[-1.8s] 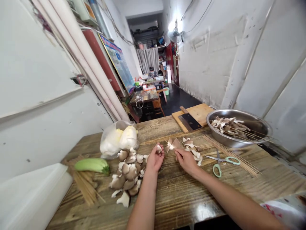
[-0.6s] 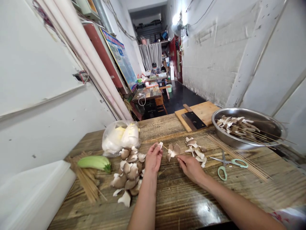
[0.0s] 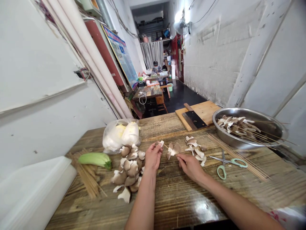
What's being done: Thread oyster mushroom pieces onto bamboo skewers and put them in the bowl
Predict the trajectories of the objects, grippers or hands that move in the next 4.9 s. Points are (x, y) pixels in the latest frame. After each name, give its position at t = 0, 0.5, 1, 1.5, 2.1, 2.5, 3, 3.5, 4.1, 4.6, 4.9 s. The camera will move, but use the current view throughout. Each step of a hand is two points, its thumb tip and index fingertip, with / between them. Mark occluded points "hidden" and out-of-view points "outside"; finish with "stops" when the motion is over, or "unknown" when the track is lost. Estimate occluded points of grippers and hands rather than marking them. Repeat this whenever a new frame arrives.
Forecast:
bamboo skewer with oyster mushrooms: (175, 153) (175, 153) (188, 137) (200, 128) (204, 128) (201, 128) (177, 149) (175, 151) (180, 147) (182, 151) (182, 154)
small oyster mushroom piece: (161, 144) (165, 145) (183, 132) (194, 121) hidden hidden hidden hidden hidden hidden hidden
curved oyster mushroom piece: hidden hidden hidden hidden hidden (188, 139) (162, 147) (161, 144) (167, 156) (165, 156) (164, 154)
left hand: (161, 144)/(159, 143) (166, 146)/(164, 144) (162, 145)/(160, 144) (184, 153)/(184, 151) (195, 145)/(199, 139) (188, 134)/(186, 133) (162, 142)/(160, 143) (160, 144)/(158, 140) (167, 155)/(165, 145) (165, 155)/(159, 161) (169, 155)/(164, 160)
right hand: (179, 158)/(175, 162) (179, 158)/(175, 162) (190, 141)/(186, 143) (202, 134)/(198, 139) (206, 134)/(201, 135) (203, 135)/(197, 136) (181, 153)/(179, 158) (180, 154)/(179, 161) (185, 150)/(184, 156) (189, 154)/(193, 162) (189, 155)/(191, 163)

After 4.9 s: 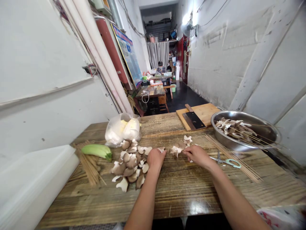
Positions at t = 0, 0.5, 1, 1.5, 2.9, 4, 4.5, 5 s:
bamboo skewer with oyster mushrooms: (179, 151) (176, 146) (172, 150) (172, 149) (171, 149) (171, 151) (170, 149) (169, 151)
curved oyster mushroom piece: (162, 150) (160, 142) (157, 140) (159, 140) (157, 140) (161, 142) (162, 144) (162, 146)
left hand: (167, 151)/(162, 155) (162, 144)/(161, 144) (159, 143)/(158, 143) (158, 143)/(157, 145) (156, 143)/(156, 144) (160, 146)/(159, 145) (161, 145)/(161, 146) (162, 148)/(161, 148)
right hand: (185, 152)/(187, 159) (181, 149)/(179, 153) (178, 153)/(178, 160) (178, 152)/(177, 158) (176, 154)/(177, 161) (176, 154)/(177, 162) (176, 153)/(176, 159) (175, 156)/(177, 164)

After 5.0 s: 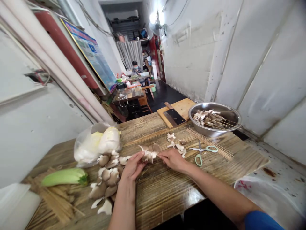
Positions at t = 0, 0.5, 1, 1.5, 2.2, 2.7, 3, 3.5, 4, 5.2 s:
bamboo skewer with oyster mushrooms: (153, 155) (193, 138) (191, 141) (156, 147) (158, 150) stops
curved oyster mushroom piece: (144, 151) (186, 130) (184, 134) (148, 141) (150, 145) (150, 145) (150, 145) hidden hidden hidden
slender oyster mushroom piece: hidden (177, 148) (172, 142) (144, 143) (145, 146) stops
left hand: (145, 153)/(145, 153) (183, 150)/(178, 146) (173, 145)/(172, 144) (147, 147)/(145, 146) (144, 146)/(144, 145) (144, 146)/(143, 144) (143, 146)/(143, 146) (146, 147)/(146, 147) (144, 147)/(146, 147) (142, 146)/(144, 146)
right hand: (160, 158)/(162, 165) (201, 146)/(195, 147) (198, 150)/(194, 152) (163, 151)/(161, 155) (165, 154)/(161, 155) (165, 154)/(161, 155) (165, 155)/(162, 156) (165, 155)/(161, 155) (165, 155)/(162, 157) (165, 154)/(164, 159)

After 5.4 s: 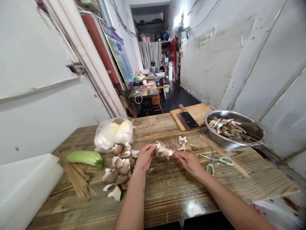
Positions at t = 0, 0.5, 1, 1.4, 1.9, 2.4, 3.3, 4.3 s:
bamboo skewer with oyster mushrooms: (168, 151) (168, 151) (168, 152) (168, 153) (168, 153) (171, 143) (167, 145) (166, 147)
left hand: (156, 145)/(157, 145) (157, 147)/(157, 148) (157, 147)/(158, 147) (160, 149)/(159, 148) (160, 149)/(159, 148) (171, 147)/(173, 150) (170, 144)/(169, 147) (165, 142)/(165, 144)
right hand: (176, 155)/(174, 160) (177, 155)/(174, 158) (177, 155)/(175, 158) (177, 156)/(174, 158) (178, 156)/(174, 157) (178, 152)/(174, 151) (173, 155)/(171, 158) (173, 155)/(172, 161)

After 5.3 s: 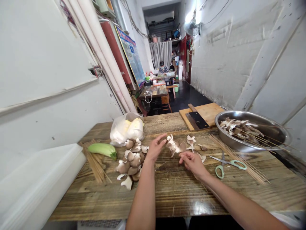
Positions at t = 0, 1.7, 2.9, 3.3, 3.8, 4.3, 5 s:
bamboo skewer with oyster mushrooms: (175, 148) (176, 146) (248, 116) (246, 107) (240, 117) (236, 120) (236, 120)
left hand: (168, 141)/(166, 135) (156, 143)/(155, 142) (169, 155)/(168, 154) (170, 157)/(168, 156) (170, 157)/(169, 156) (169, 158)/(169, 157) (187, 151)/(187, 151)
right hand: (180, 154)/(179, 159) (181, 153)/(180, 158) (263, 121)/(261, 126) (254, 113)/(250, 118) (242, 120)/(247, 117) (241, 161)/(244, 165) (242, 158)/(245, 163)

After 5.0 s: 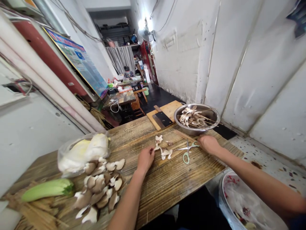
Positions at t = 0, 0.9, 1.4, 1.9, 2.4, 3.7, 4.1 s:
small pale oyster mushroom piece: (157, 148) (142, 152) (139, 154) (142, 154) (143, 156) (145, 151) (144, 152)
bare bamboo skewer: hidden (196, 139) (167, 162) (161, 163) (167, 162) (165, 163) (163, 164)
left hand: (155, 151)/(156, 151) (144, 155)/(142, 153) (142, 153)/(140, 154) (145, 155)/(144, 153) (145, 156)/(144, 156) (144, 152)/(145, 152) (142, 153)/(143, 153)
right hand: (198, 141)/(201, 144) (198, 141)/(200, 143) (169, 165)/(166, 166) (167, 168)/(161, 164) (176, 167)/(169, 164) (173, 170)/(166, 165) (172, 170)/(164, 165)

